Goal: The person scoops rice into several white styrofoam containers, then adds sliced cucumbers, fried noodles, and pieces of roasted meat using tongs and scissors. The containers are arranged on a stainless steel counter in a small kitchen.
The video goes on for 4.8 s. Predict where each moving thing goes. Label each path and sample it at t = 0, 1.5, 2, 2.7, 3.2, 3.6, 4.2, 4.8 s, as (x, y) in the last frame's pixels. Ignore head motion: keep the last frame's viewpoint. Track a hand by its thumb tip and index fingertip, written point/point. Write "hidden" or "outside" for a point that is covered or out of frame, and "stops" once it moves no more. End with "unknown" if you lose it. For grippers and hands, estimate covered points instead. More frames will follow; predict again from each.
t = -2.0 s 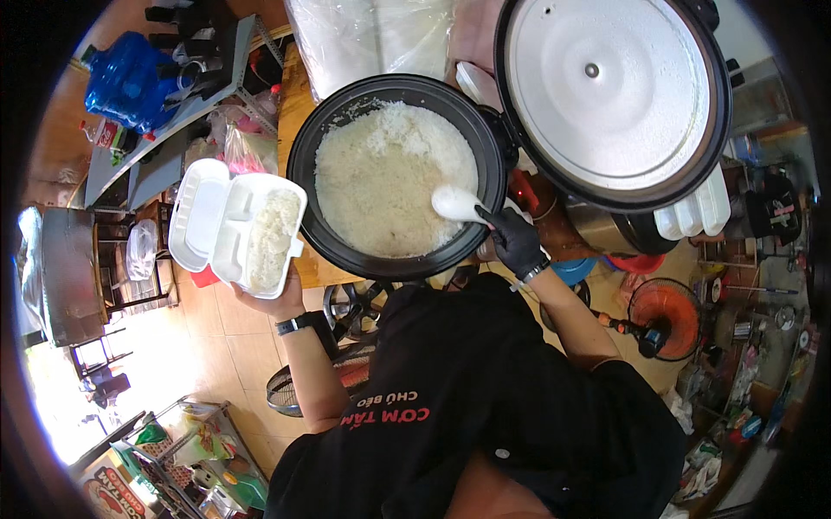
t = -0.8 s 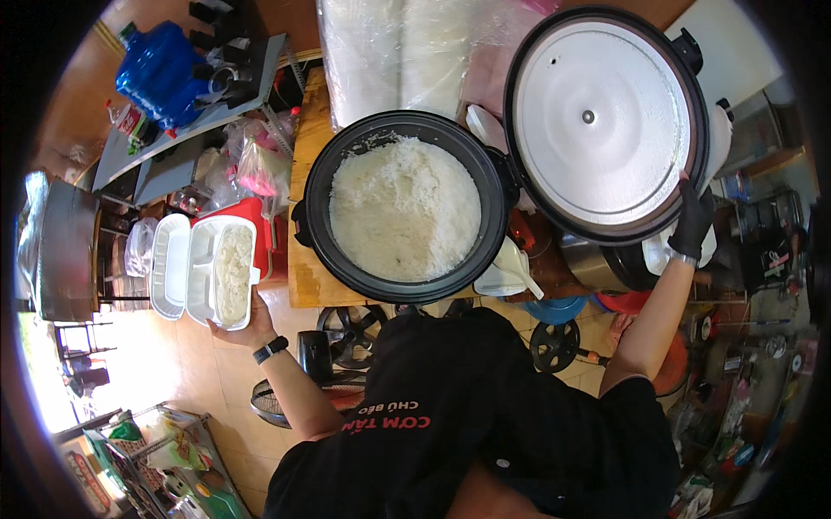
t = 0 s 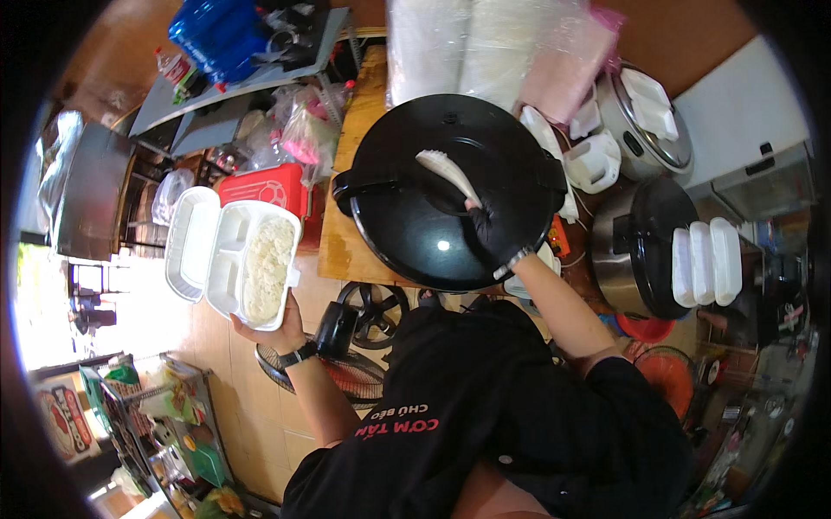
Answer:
white styrofoam container: (236, 256) (544, 236) (502, 269) (593, 229) (725, 241) (704, 233) (706, 264) (668, 309)
white styrofoam container: (726, 261) (726, 261) (726, 261) (726, 261) (726, 261) (700, 251) (700, 275) (641, 303)
white styrofoam container: (701, 263) (701, 263) (701, 263) (701, 263) (701, 263) (678, 255) (677, 274) (609, 297)
white styrofoam container: (682, 267) (682, 267) (682, 267) (682, 267) (682, 267) (665, 264) (662, 277) (588, 295)
white rice paddle: (449, 174) (469, 171) stops
black rice cooker lid: (451, 189) (427, 170) stops
left hand: (233, 316)/(243, 275) (509, 257)/(512, 234) (504, 322)/(485, 287) (547, 222)/(544, 217) (720, 202)/(708, 203) (676, 176)/(664, 186) (667, 225)/(656, 230) (590, 300)/(586, 288)
right hand: (462, 208)/(464, 205) (616, 309)/(628, 244) (565, 248)/(541, 244) (617, 280)/(613, 263) (727, 276)/(721, 269) (716, 273)/(716, 272) (720, 320)/(714, 303) (695, 352)/(684, 343)

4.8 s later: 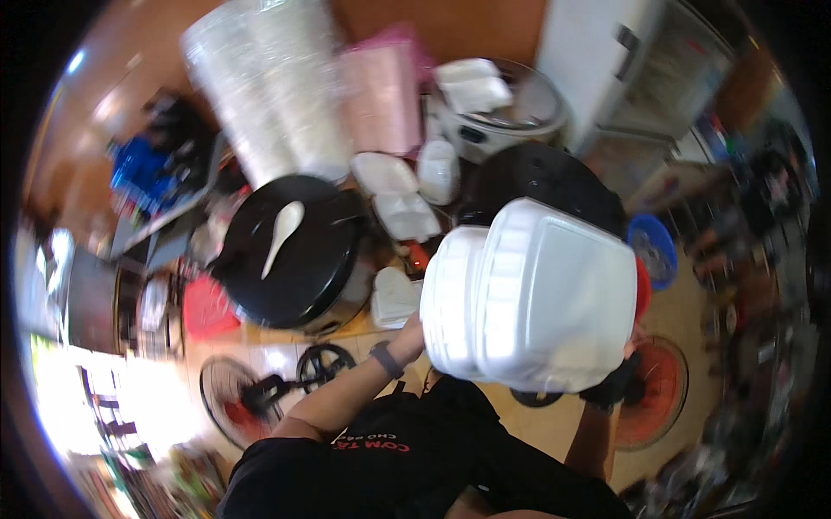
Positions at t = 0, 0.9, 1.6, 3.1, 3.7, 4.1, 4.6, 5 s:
white styrofoam container: (558, 296) outside outside outside hidden hidden hidden hidden
white styrofoam container: (478, 301) outside outside outside hidden hidden hidden hidden
white styrofoam container: (452, 305) outside hidden outside outside hidden hidden hidden
white styrofoam container: (432, 309) hidden hidden outside outside outside stops
left hand: (444, 314)/(450, 302) outside outside outside unknown
right hand: (623, 337)/(602, 330) outside outside unknown

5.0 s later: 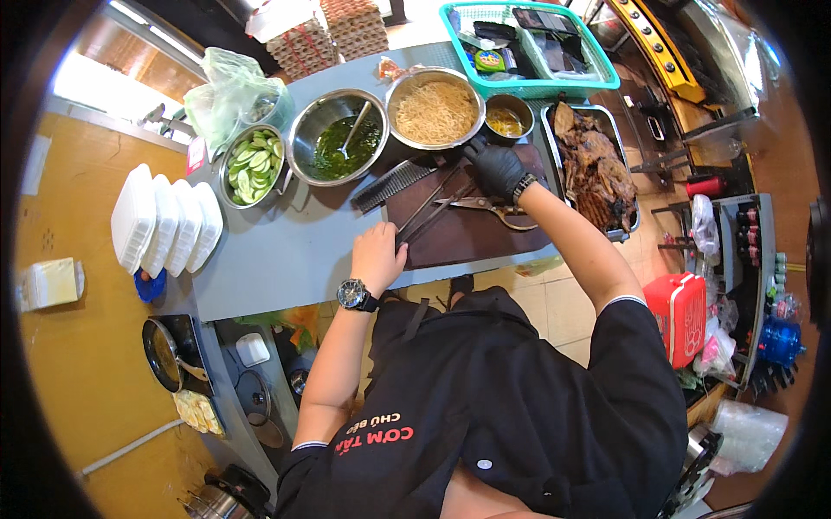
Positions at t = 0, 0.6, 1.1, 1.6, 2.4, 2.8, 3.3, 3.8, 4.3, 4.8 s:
brown cutting board: (467, 211) (467, 211) (467, 211) (467, 211) (465, 219) (436, 251) (373, 326) (335, 406) (260, 363) hidden
kitchen knife: (403, 180) (444, 175) (474, 204) (507, 187) (501, 185) (498, 190) (509, 176) (401, 260) (329, 371) (349, 290)
metal tongs: (428, 208) (399, 247) (389, 249) (457, 216) (492, 215) stops
kitchen scissors: (496, 209) (496, 209) (509, 217) (518, 226) (529, 204) stops
left hand: (403, 247)/(393, 234) (379, 284)/(368, 275) (376, 296)/(369, 285) (463, 253)/(443, 243) (423, 241)/(431, 245) (390, 279)/(399, 278) (334, 383)/(342, 371) (341, 450)/(353, 436) (263, 388)/(278, 386) (232, 327)/(233, 327)
right hand: (480, 170)/(470, 154) (506, 200)/(505, 185) (523, 233)/(526, 218) (518, 250)/(527, 250) (495, 243)/(535, 224) (509, 245)/(538, 218) (532, 221)/(543, 208) (446, 297)/(448, 296) (369, 366)/(375, 351) (386, 301)/(389, 300)

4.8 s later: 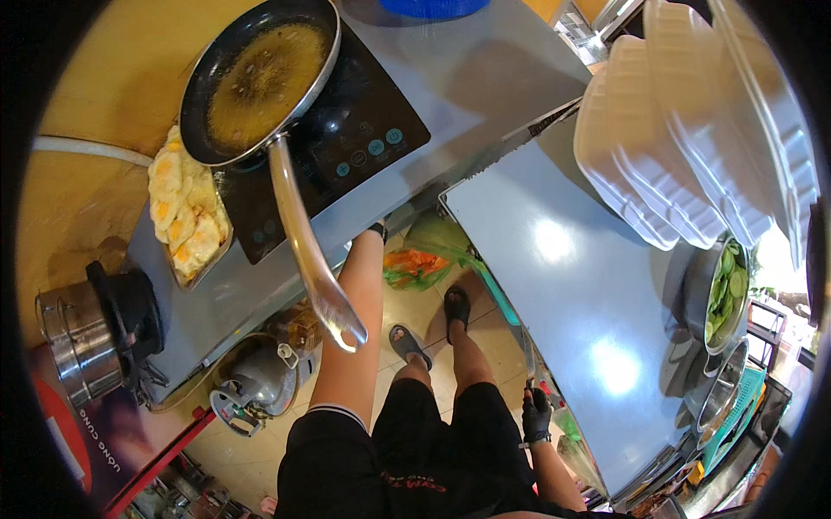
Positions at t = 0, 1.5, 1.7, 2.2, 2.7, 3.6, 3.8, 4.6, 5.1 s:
white styrofoam container: (769, 130) (769, 130) (769, 130) hidden (566, 518) (631, 462) (633, 458) (642, 487) (642, 487)
white styrofoam container: (708, 149) (708, 149) (708, 149) (708, 149) (708, 149) (708, 149) (708, 149) (737, 144) (685, 455)
left hand: (367, 168)/(364, 166) (372, 403)/(379, 425) (487, 324)/(494, 306) (803, 233)/(735, 140) (516, 487)/(554, 462) (600, 467)/(599, 446) (611, 470)/(598, 460) (684, 57)/(637, 44) (628, 468)/(635, 407)
right hand: (525, 391)/(525, 391) (479, 377)/(483, 370) (613, 382)/(598, 350) (799, 341)/(788, 286) outside (601, 491)/(601, 483) (612, 471)/(612, 466) (622, 506)/(622, 501) (652, 506)/(668, 472)

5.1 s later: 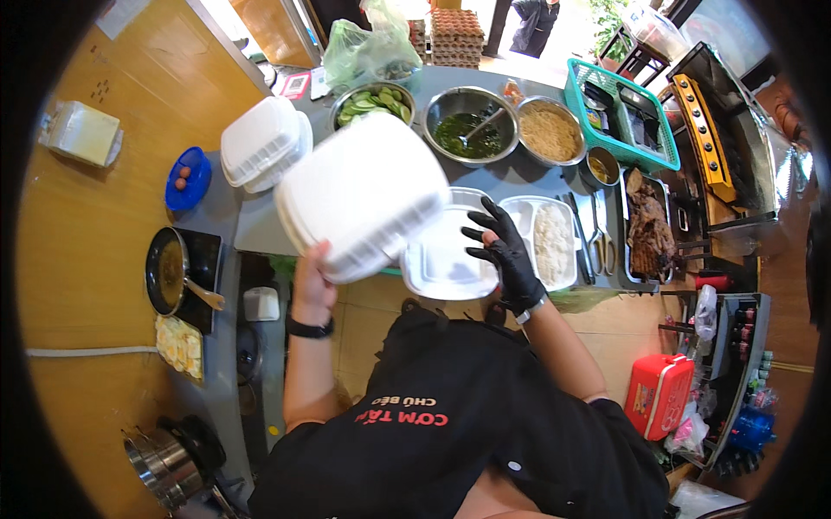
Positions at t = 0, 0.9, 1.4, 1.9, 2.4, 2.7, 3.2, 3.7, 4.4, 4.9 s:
white styrofoam container: (361, 195) (518, 292) (467, 249) (440, 240) (440, 240) (440, 240) (440, 240) (440, 240) (449, 240) (457, 230)
white styrofoam container: (260, 139) (260, 139) (260, 139) (260, 137) (265, 131) (383, 190) (445, 258) (355, 235) (355, 239) (369, 218)
left hand: (322, 242)/(327, 222) (430, 319)/(457, 267) (433, 290)/(459, 279) (231, 164)/(239, 177) (242, 149)/(248, 150) (342, 237)/(340, 208) (383, 281)/(421, 242) (334, 277)/(351, 232) (344, 283)/(352, 282) (267, 203)/(282, 202)
right hand: (487, 237)/(485, 208) (563, 286)/(555, 250) (586, 279)/(585, 264) (539, 271)/(541, 251) (489, 271)/(492, 252) (479, 217)/(478, 185) (510, 304)/(476, 273) (565, 206)/(575, 174) (477, 300)/(475, 287) (489, 294)/(491, 280)

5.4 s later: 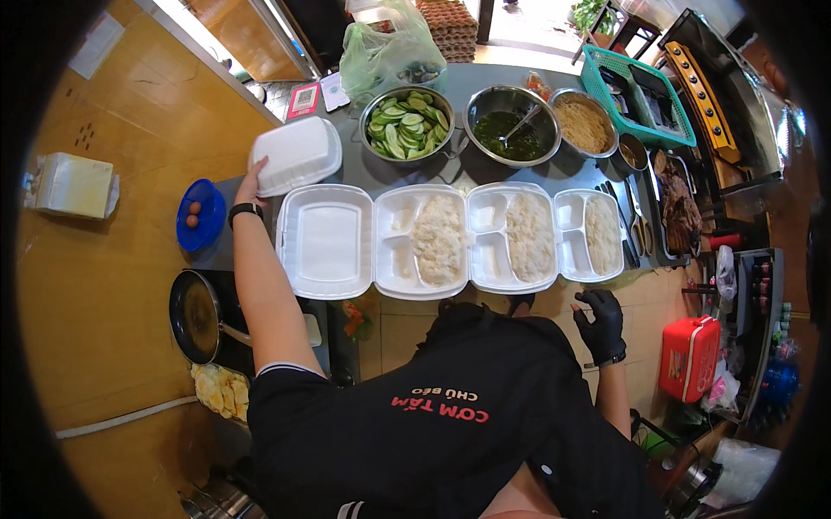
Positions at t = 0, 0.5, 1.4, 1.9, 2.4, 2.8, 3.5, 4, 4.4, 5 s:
white styrofoam container: (296, 156) (419, 231) (335, 243) (327, 239) stops
metal tongs: (619, 223) (619, 223) (619, 223) (619, 223) (621, 215) (639, 213) (597, 210) (418, 113) (415, 114) (617, 230)
steel pot of sliced cucumbers: (408, 125) (408, 125) (408, 125) (408, 125) (408, 125) (408, 125) (404, 129) (403, 140) (402, 137) (352, 139)
left hand: (266, 157)/(273, 161) (371, 263)/(373, 246) (312, 289)/(329, 253) (294, 269)/(312, 245) (423, 250)/(425, 237) (434, 214)/(429, 211) (350, 101)/(354, 104) (339, 136)/(346, 142) (343, 129)/(350, 141) (271, 141)/(283, 158)
right hand: (577, 306)/(581, 297) (478, 250)/(493, 190) (525, 242)/(538, 196) (609, 294)/(616, 282) (625, 257)/(632, 231) (638, 244)/(645, 228) (610, 258)/(612, 234) (452, 126)/(443, 110) (459, 136)/(451, 119) (626, 272)/(632, 251)

